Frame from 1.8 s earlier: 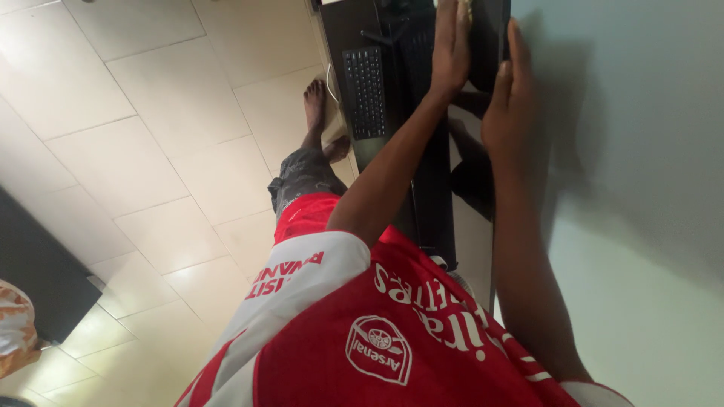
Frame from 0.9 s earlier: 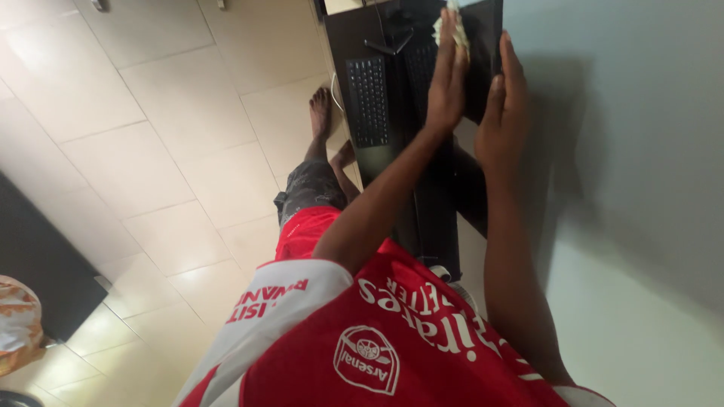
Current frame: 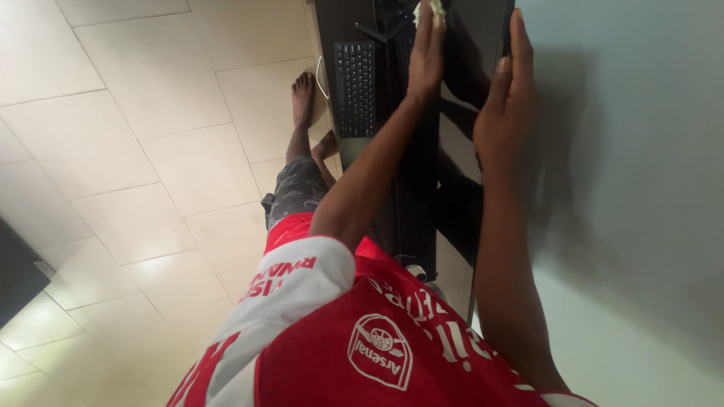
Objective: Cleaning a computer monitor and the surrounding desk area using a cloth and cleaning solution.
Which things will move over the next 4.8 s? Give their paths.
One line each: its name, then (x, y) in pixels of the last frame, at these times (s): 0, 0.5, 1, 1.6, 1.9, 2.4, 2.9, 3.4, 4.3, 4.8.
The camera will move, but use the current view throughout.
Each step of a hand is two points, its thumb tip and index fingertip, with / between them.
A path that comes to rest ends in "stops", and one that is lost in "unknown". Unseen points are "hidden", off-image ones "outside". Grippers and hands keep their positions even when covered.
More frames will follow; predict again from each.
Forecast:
crumpled pale yellow cloth: (429, 14) (429, 28) (462, 32) (439, 40) (452, 72) (430, 43) (446, 80) (439, 33) (445, 48) (459, 117)
left hand: (436, 25)/(424, 0) (438, 37)/(427, 8) (474, 61)/(466, 19) (452, 50)/(441, 19) (464, 97)/(457, 59) (443, 48)/(431, 19) (459, 100)/(452, 64) (449, 40)/(440, 10) (459, 62)/(447, 32) (472, 140)/(466, 104)
right hand: (504, 61)/(516, 20) (506, 55)/(516, 13) (506, 58)/(517, 12) (488, 142)/(507, 111) (480, 138)/(492, 105) (480, 139)/(499, 115) (481, 139)/(502, 108) (482, 142)/(500, 107) (483, 140)/(504, 110) (480, 142)/(496, 105)

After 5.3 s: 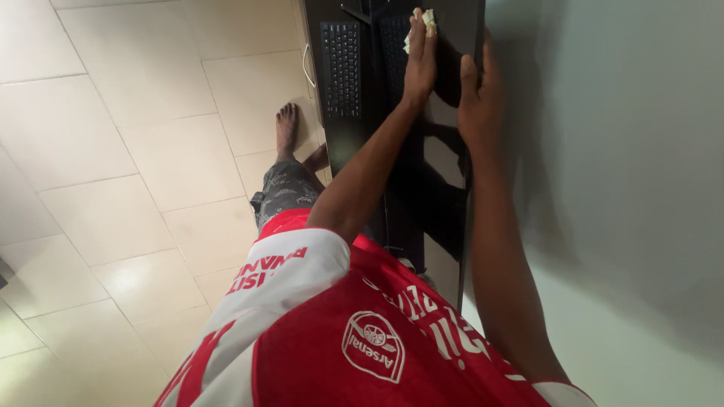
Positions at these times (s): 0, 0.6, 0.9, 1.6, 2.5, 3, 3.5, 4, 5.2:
crumpled pale yellow cloth: (421, 32) (439, 67) (422, 52) (431, 81) (428, 79) (408, 46) (438, 47) (419, 21) (466, 25)
left hand: (432, 34)/(418, 10) (451, 84)/(438, 50) (432, 57)/(420, 33) (445, 99)/(434, 66) (440, 98)/(432, 66) (432, 45)/(436, 37) (453, 69)/(442, 32) (441, 24)/outside (466, 45)/(469, 12)
right hand: (468, 60)/(482, 29) (466, 59)/(479, 26) (471, 67)/(487, 43) (468, 67)/(486, 41) (467, 61)/(471, 30) (471, 65)/(489, 35) (470, 70)/(483, 47) (470, 71)/(489, 48) (482, 71)/(484, 35)

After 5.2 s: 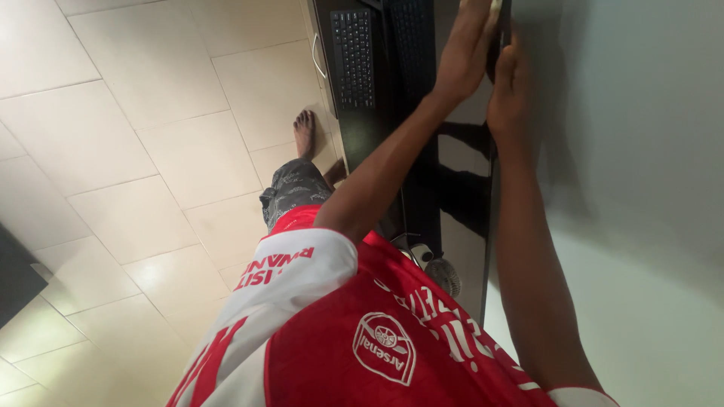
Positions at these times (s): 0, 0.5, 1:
crumpled pale yellow cloth: (490, 6) (477, 51) (477, 43)
left hand: (490, 26)/outside (489, 84)/(492, 46) (492, 75)/(492, 43)
right hand: (511, 55)/(511, 16) (509, 59)/(507, 23) (510, 58)/(498, 28)

